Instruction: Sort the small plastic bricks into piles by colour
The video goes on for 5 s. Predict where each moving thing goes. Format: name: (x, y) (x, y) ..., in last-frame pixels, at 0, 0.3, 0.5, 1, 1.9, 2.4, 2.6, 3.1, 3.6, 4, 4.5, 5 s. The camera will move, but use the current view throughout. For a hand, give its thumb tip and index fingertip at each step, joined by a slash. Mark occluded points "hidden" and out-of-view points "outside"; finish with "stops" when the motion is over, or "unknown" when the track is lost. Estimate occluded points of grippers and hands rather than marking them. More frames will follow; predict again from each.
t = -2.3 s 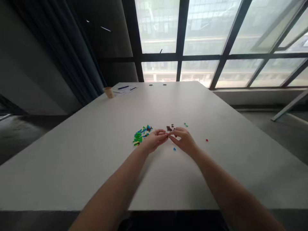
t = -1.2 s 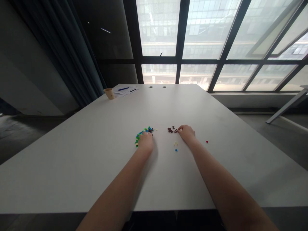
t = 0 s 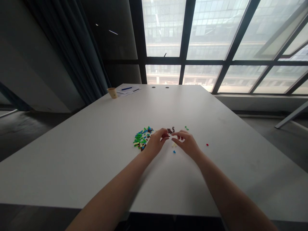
small brown brick: hidden hidden hidden hidden hidden hidden hidden hidden (165, 135) (170, 137) (172, 139) (176, 130)
left hand: (168, 138)/(169, 135) (170, 138)/(170, 135) (170, 138)/(170, 134) (171, 139)/(170, 134) (155, 139)/(152, 134) (148, 139)/(150, 139) (149, 139)/(150, 141) (150, 138)/(150, 140) (164, 133)/(163, 133) (170, 135)/(167, 135) (173, 139)/(170, 138) (152, 140)/(151, 135)
right hand: (172, 139)/(171, 136) (172, 138)/(171, 138) (173, 138)/(172, 137) (174, 138)/(173, 139) (174, 133)/(174, 133) (184, 132)/(182, 132) (187, 135)/(185, 134) (187, 133)/(184, 134) (184, 134)/(182, 134) (179, 136)/(175, 135) (174, 140)/(172, 140) (177, 130)/(176, 131)

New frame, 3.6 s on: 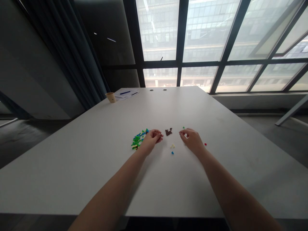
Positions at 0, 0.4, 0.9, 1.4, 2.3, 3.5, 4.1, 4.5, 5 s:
small brown brick: (162, 136) (167, 138) (168, 139) (174, 131) (171, 132) hidden hidden hidden hidden
left hand: (161, 134)/(160, 134) (166, 135)/(164, 135) (169, 139)/(167, 139) (150, 142)/(149, 137) (147, 141)/(148, 139) (151, 140)/(152, 141) (169, 139)/(170, 137) stops
right hand: (181, 134)/(179, 134) (176, 136)/(172, 135) (170, 141)/(168, 140) (175, 131)/(173, 131) (175, 129)/(171, 128) (188, 135)/(183, 133) (173, 140)/(170, 137) (171, 140)/(169, 139) (171, 140)/(171, 140)

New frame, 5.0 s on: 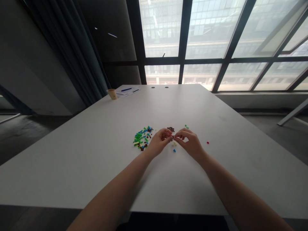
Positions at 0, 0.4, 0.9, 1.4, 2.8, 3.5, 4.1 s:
small brown brick: (173, 137) (173, 137) (180, 135) (174, 130) hidden hidden hidden
small brown brick: hidden hidden hidden hidden (173, 138) (182, 135) (176, 133)
left hand: (174, 137)/(172, 135) (174, 137)/(171, 135) (155, 136)/(154, 133) (149, 136)/(150, 135) (173, 137)/(170, 137) (157, 134)/(161, 132) (152, 137)/(152, 136)
right hand: (175, 138)/(174, 138) (175, 138)/(173, 138) (182, 134)/(180, 135) (175, 130)/(175, 131) (177, 139)/(173, 137) (183, 136)/(180, 135) (177, 133)/(176, 134)

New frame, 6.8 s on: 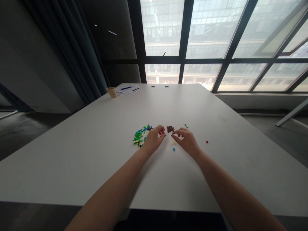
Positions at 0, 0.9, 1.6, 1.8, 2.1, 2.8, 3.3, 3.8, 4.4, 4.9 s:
small pale yellow brick: hidden hidden hidden hidden (163, 132) (169, 134) (173, 139) (174, 142) stops
left hand: (165, 135)/(165, 132) (151, 135)/(154, 132) (153, 135)/(153, 136) (153, 133)/(153, 134) (163, 132)/(164, 133) (169, 135)/(168, 133) (168, 134)/(168, 135) (156, 129)/(159, 129) (154, 135)/(154, 136) (167, 133)/(167, 132)

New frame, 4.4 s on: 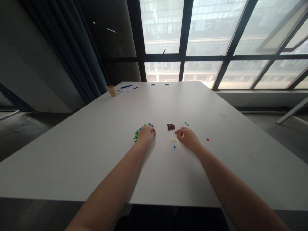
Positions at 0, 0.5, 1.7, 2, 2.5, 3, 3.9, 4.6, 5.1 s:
small brown brick: hidden (167, 130) (178, 131) (174, 130) hidden hidden hidden hidden hidden
small brown brick: hidden hidden hidden hidden hidden hidden (167, 130) (171, 131) (181, 129)
left hand: (154, 133)/(155, 133) (167, 131)/(168, 130) (154, 132)/(156, 131) (150, 134)/(151, 133) (150, 135)/(151, 132) (152, 133)/(152, 134) (166, 130)/(168, 130) (173, 133)/(170, 131) (155, 128)/(156, 127)
right hand: (179, 135)/(174, 134) (177, 132)/(173, 131) (180, 130)/(178, 131) (176, 129)/(175, 130) (183, 129)/(184, 132) (182, 130)/(182, 132) (178, 130)/(177, 130) (173, 133)/(172, 131) (182, 129)/(182, 129)

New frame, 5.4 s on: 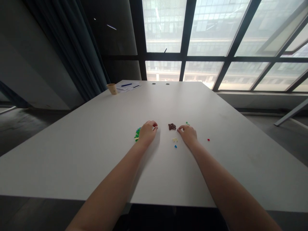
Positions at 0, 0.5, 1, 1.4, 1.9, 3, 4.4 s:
small green brick: hidden hidden hidden (165, 130) (172, 134) (181, 126) (189, 127)
left hand: (157, 127)/(157, 127) (150, 132)/(152, 131) (152, 135)/(152, 133) (165, 130)/(163, 131) (173, 135)/(170, 137) (171, 132)/(169, 136) (156, 124)/(155, 126)
right hand: (178, 130)/(179, 130) (182, 132)/(178, 129) (186, 130)/(182, 130) (181, 130)/(178, 129) (173, 135)/(171, 132) (184, 127)/(182, 127) (190, 128)/(189, 128)

